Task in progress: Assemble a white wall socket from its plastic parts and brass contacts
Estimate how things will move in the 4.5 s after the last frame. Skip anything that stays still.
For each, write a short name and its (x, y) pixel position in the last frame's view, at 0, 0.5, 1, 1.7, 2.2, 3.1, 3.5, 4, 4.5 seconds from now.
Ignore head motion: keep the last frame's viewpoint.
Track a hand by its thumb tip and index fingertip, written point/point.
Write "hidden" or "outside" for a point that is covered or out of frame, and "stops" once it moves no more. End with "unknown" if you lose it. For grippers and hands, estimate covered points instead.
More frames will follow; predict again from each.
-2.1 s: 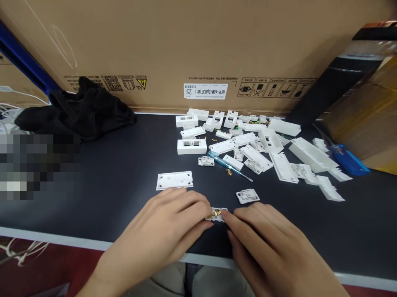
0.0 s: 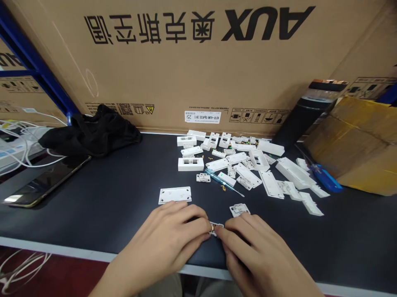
left hand: (208, 232)/(210, 233) (208, 232)/(208, 229) (208, 235)/(210, 233) (207, 235)/(211, 232) (207, 235)/(212, 234) (207, 235)/(210, 237) (207, 234)/(208, 237) (208, 237)/(208, 238) (209, 241)/(209, 239)
right hand: (231, 239)/(222, 245) (235, 241)/(219, 237) (233, 242)/(225, 251) (232, 243)/(219, 242) (233, 242)/(223, 246) (231, 244)/(215, 238) (230, 243)/(220, 246) (232, 244)/(222, 250) (236, 245)/(216, 243)

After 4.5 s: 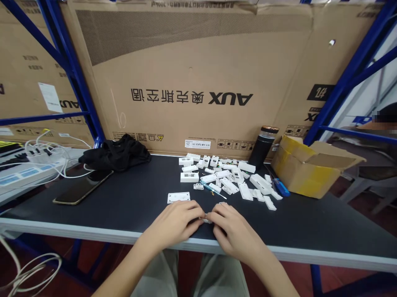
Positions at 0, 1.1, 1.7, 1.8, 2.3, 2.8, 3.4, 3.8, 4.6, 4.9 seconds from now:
small white socket base with brass contacts: (207, 218) (207, 218) (206, 217) (207, 217) (207, 217) (206, 215) (202, 210) stops
flat white back plate with corner holes: (179, 197) (179, 197) (179, 197) (179, 197) (179, 197) (179, 197) (179, 197) (181, 190) (188, 185) (188, 185)
teal tester screwdriver: (212, 190) (212, 190) (212, 190) (212, 190) (212, 190) (212, 190) (212, 190) (211, 188) (208, 180) (207, 177)
left hand: (202, 220)/(203, 221) (204, 222)/(205, 221) (203, 223)/(204, 214) (202, 222)/(204, 212) (200, 217)/(207, 208) (199, 212)/(205, 206) (194, 208)/(199, 199) (190, 200)/(191, 194) (196, 215)/(195, 191) (195, 215)/(196, 194)
right hand: (218, 223)/(207, 224) (219, 222)/(210, 226) (236, 217)/(237, 221) (234, 211)/(235, 217) (233, 204)/(228, 195) (224, 207)/(217, 199) (213, 170)/(215, 175) (222, 191)/(225, 191) (219, 186)/(225, 189) (222, 207)/(219, 195)

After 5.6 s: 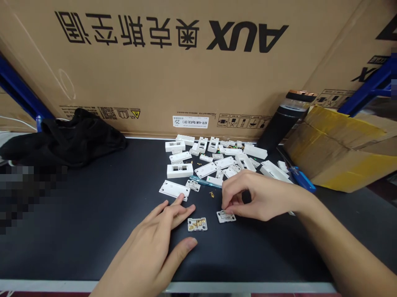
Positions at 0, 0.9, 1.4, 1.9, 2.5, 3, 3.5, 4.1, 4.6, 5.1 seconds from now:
small white socket module cover: (226, 216) (225, 214) (215, 202) (213, 203) (213, 201) (199, 215) (194, 226) (193, 227) (189, 220) (191, 221)
left hand: (188, 239)/(191, 208) (190, 238)/(190, 209) (190, 237)/(189, 209) (191, 237)/(190, 211) (192, 239)/(191, 210) (191, 236)/(194, 214) (181, 237)/(191, 227) (181, 236)/(190, 232) (181, 231)/(184, 227) (185, 233)/(190, 227)
right hand: (228, 214)/(227, 216) (231, 212)/(232, 219) (221, 202)/(218, 206) (216, 210)/(213, 199) (218, 208)/(217, 202) (205, 227)/(202, 220) (199, 227)/(195, 222) (195, 234)/(195, 229) (199, 212)/(193, 213) (198, 218)/(197, 223)

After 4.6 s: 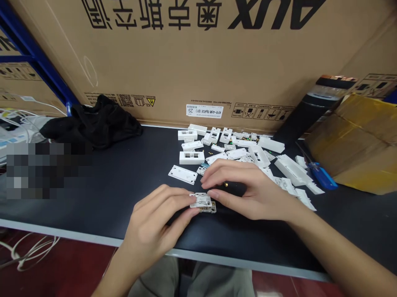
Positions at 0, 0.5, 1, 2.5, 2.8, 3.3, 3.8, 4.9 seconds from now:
small white socket module cover: (200, 200) (202, 202) (204, 205) (211, 222) (201, 216) (203, 219) (201, 222) (192, 215)
left hand: (193, 209)/(196, 204) (196, 211)/(202, 206) (197, 215)/(204, 208) (200, 225)/(206, 212) (200, 212)/(197, 197) (189, 226)/(190, 226) (187, 218)/(190, 216) (195, 224)/(199, 209)
right hand: (211, 192)/(206, 193) (210, 198)/(208, 202) (213, 200)/(212, 208) (217, 211)/(219, 220) (218, 197)/(219, 202) (221, 222)/(222, 219) (210, 230)/(207, 220) (204, 213)/(203, 230)

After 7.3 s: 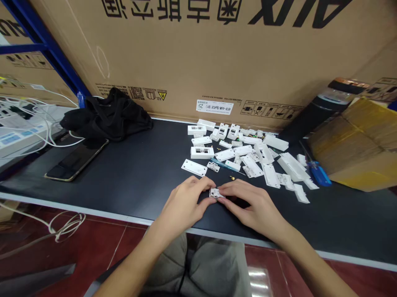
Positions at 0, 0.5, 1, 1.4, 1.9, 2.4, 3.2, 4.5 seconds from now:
left hand: (213, 197)/(214, 190) (213, 199)/(213, 197) (211, 196)/(212, 203) (213, 199)/(213, 202) (212, 199)/(212, 202) (212, 197)/(212, 202) (211, 198)/(212, 200) (220, 199)/(217, 194)
right hand: (223, 198)/(219, 197) (221, 198)/(215, 196) (220, 200)/(217, 198) (219, 204)/(218, 198) (221, 197)/(219, 201) (221, 197)/(225, 204) (221, 198)/(220, 201) (226, 203)/(220, 195)

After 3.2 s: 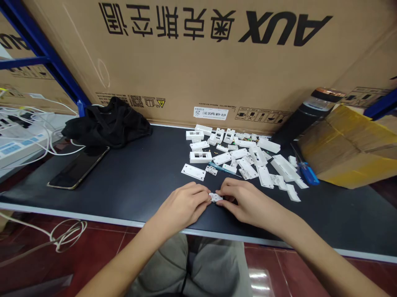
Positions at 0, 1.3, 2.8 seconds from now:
small white socket base with brass contacts: (215, 199) (219, 201) (223, 194)
small white socket module cover: (215, 197) (219, 198) (223, 191)
left hand: (210, 200)/(211, 202) (218, 201)/(216, 196) (197, 176)/(199, 180)
right hand: (220, 200)/(219, 203) (224, 204)/(219, 197) (228, 191)/(226, 192)

